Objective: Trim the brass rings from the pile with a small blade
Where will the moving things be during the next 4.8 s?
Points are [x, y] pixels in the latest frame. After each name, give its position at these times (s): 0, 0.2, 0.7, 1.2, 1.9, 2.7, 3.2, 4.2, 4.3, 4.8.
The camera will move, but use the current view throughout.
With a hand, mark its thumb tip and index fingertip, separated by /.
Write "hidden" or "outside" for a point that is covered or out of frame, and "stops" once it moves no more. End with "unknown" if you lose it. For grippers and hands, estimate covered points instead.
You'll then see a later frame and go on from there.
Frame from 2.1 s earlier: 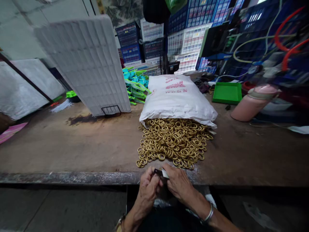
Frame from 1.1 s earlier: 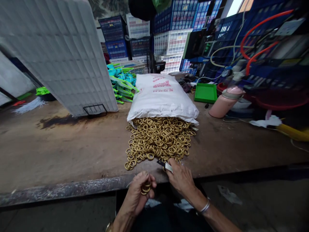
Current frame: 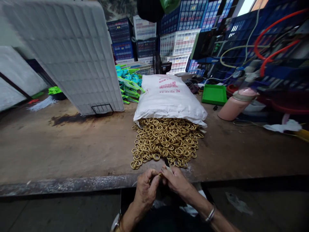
small knife with white-wrapped handle: [168, 168] [165, 169] [167, 167] [164, 172] [161, 177] [163, 163] [153, 165] [152, 167] [154, 167] [167, 164]
brass ring: [160, 174] [159, 173] [160, 174] [155, 174] [154, 175] [130, 172] hidden hidden hidden hidden
brass ring: hidden hidden hidden hidden hidden hidden hidden [144, 169] [147, 168] [160, 165]
left hand: [160, 176]/[163, 180] [161, 175]/[163, 181] [159, 173]/[160, 181] [154, 173]/[154, 178] [155, 175]/[154, 181] [128, 172]/[129, 177] [120, 175]/[124, 174] [145, 168]/[146, 171] [147, 167]/[148, 174] [161, 167]/[161, 174]

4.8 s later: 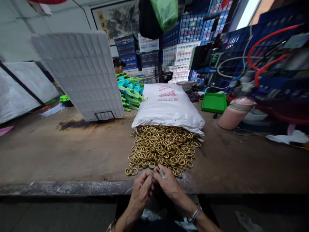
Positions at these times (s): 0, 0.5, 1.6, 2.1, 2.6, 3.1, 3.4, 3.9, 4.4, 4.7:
small knife with white-wrapped handle: [161, 172] [163, 175] [156, 180] [155, 180] [140, 175] [140, 172] [153, 175] [159, 173] [159, 176] [156, 179]
handful of brass rings: hidden hidden hidden hidden [130, 205] [126, 192] hidden hidden hidden hidden
brass ring: [153, 173] [154, 175] [149, 176] [148, 177] [135, 191] hidden hidden hidden hidden hidden
brass ring: [134, 171] [134, 171] [134, 171] [134, 171] [134, 171] [140, 172] [144, 173] [150, 176] [152, 177] [150, 176]
left hand: [153, 174]/[154, 182] [152, 173]/[152, 179] [151, 174]/[150, 181] [149, 176]/[149, 185] [134, 186]/[139, 196] [128, 178]/[131, 181] [140, 174]/[143, 176] [150, 175]/[150, 183] stops
right hand: [153, 171]/[155, 176] [159, 174]/[158, 179] [162, 185]/[155, 181] [162, 186]/[154, 180] [147, 180]/[141, 172] [147, 176]/[143, 170] [151, 175]/[151, 176] [153, 172]/[155, 179] [158, 178]/[155, 180] [161, 186]/[153, 181]

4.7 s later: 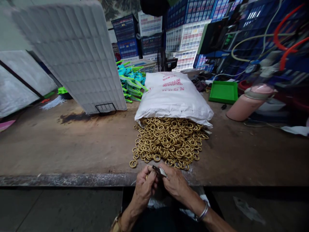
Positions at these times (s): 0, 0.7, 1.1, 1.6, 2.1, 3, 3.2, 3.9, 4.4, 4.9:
small knife with white-wrapped handle: [161, 171] [156, 169] [133, 168] [151, 159] [168, 156] [164, 159] [164, 160] [163, 167] [161, 168] [159, 165]
handful of brass rings: hidden hidden [127, 202] [132, 184] [148, 173] [151, 168] [152, 170] [153, 174] [152, 176] [142, 185]
brass ring: [155, 169] [156, 183] hidden hidden hidden hidden hidden hidden hidden hidden
brass ring: hidden hidden hidden hidden [157, 158] [156, 160] [156, 161] [157, 166] [155, 168] [149, 170]
left hand: [156, 169]/[155, 176] [153, 183]/[155, 193] [130, 188]/[135, 181] [136, 172]/[135, 172] [151, 162]/[151, 162] [156, 160]/[155, 161] [157, 162]/[158, 162] [157, 165]/[156, 167] [155, 167]/[154, 171] [147, 173]/[146, 175]
right hand: [167, 178]/[159, 173] [161, 173]/[156, 169] [139, 170]/[134, 162] [153, 163]/[149, 161] [161, 158]/[159, 157] [158, 158]/[157, 159] [157, 158]/[160, 165] [168, 171]/[163, 169] [169, 174]/[163, 169] [161, 168]/[159, 169]

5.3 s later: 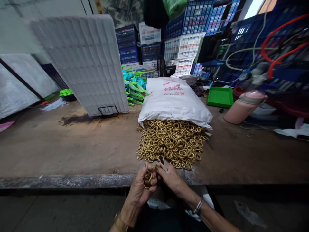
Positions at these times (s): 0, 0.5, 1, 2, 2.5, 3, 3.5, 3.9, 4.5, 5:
small knife with white-wrapped handle: [163, 165] [164, 169] [167, 166] [166, 167] [159, 165] [173, 163] [173, 167] [171, 165] [165, 171] [164, 167]
handful of brass rings: [148, 180] [151, 180] [156, 181] [157, 196] hidden hidden hidden hidden hidden hidden
brass ring: [154, 168] [157, 167] [160, 169] [164, 181] hidden hidden hidden hidden hidden hidden
brass ring: hidden hidden hidden hidden hidden [165, 165] [164, 167] [163, 170] [159, 169] [156, 172]
left hand: [147, 164]/[151, 170] [154, 169]/[154, 172] [161, 171]/[160, 174] [163, 181]/[161, 187] [176, 192]/[177, 195] [178, 198]/[178, 200] [164, 168]/[165, 169] [164, 168]/[164, 175] [159, 166]/[159, 172] [155, 171]/[157, 177]
right hand: [156, 166]/[156, 172] [157, 168]/[160, 174] [160, 165]/[161, 172] [173, 174]/[167, 170] [166, 168]/[161, 162] [166, 160]/[167, 166] [165, 165]/[166, 170] [164, 164]/[167, 170] [168, 175]/[162, 172] [172, 172]/[165, 167]

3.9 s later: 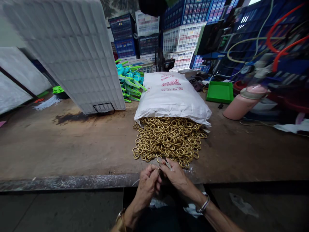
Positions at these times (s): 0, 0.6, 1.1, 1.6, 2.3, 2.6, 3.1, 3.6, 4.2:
small knife with white-wrapped handle: [168, 164] [162, 170] [162, 166] [157, 164] [165, 165] [163, 164] [164, 162] [159, 171] [159, 164]
brass ring: [160, 169] [156, 169] [152, 173] [142, 177] hidden hidden hidden hidden hidden
brass ring: [159, 159] [159, 159] [159, 159] [158, 163] [155, 169] [154, 168] [156, 169] [153, 170] [154, 175]
left hand: [160, 169]/[161, 175] [155, 167]/[156, 172] [151, 172]/[152, 179] [141, 166]/[144, 171] [151, 166]/[152, 167] [155, 168]/[155, 172] [154, 168]/[156, 177] [153, 169]/[152, 174] [151, 175]/[152, 183]
right hand: [161, 163]/[163, 170] [165, 174]/[159, 171] [169, 171]/[162, 166] [167, 166]/[161, 162] [155, 168]/[157, 173] [156, 163]/[159, 171] [158, 163]/[159, 171] [164, 175]/[158, 172] [165, 169]/[160, 166]

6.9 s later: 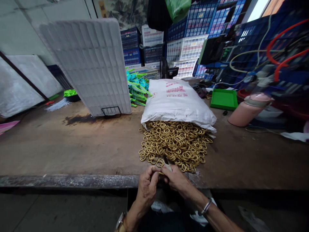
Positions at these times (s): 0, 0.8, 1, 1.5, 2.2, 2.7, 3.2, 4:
small knife with white-wrapped handle: [168, 166] [168, 166] [166, 168] [168, 166] [163, 172] [163, 170] [160, 165] [165, 168]
brass ring: [160, 173] [160, 172] [159, 172] [159, 171] [157, 169] [156, 173] [144, 184] hidden
brass ring: [161, 162] [161, 162] [161, 162] [161, 162] [161, 162] [161, 162] [159, 164] [156, 167]
left hand: [158, 172]/[163, 173] [157, 170]/[159, 177] [158, 171]/[159, 180] [157, 169]/[160, 179] [155, 168]/[155, 175] [156, 172]/[155, 181] [146, 167]/[148, 167] [156, 167]/[156, 174]
right hand: [160, 167]/[164, 177] [161, 165]/[164, 175] [160, 167]/[162, 174] [161, 166]/[164, 175] [168, 179]/[160, 175] [171, 177]/[163, 171] [164, 169]/[160, 163] [158, 166]/[159, 170]

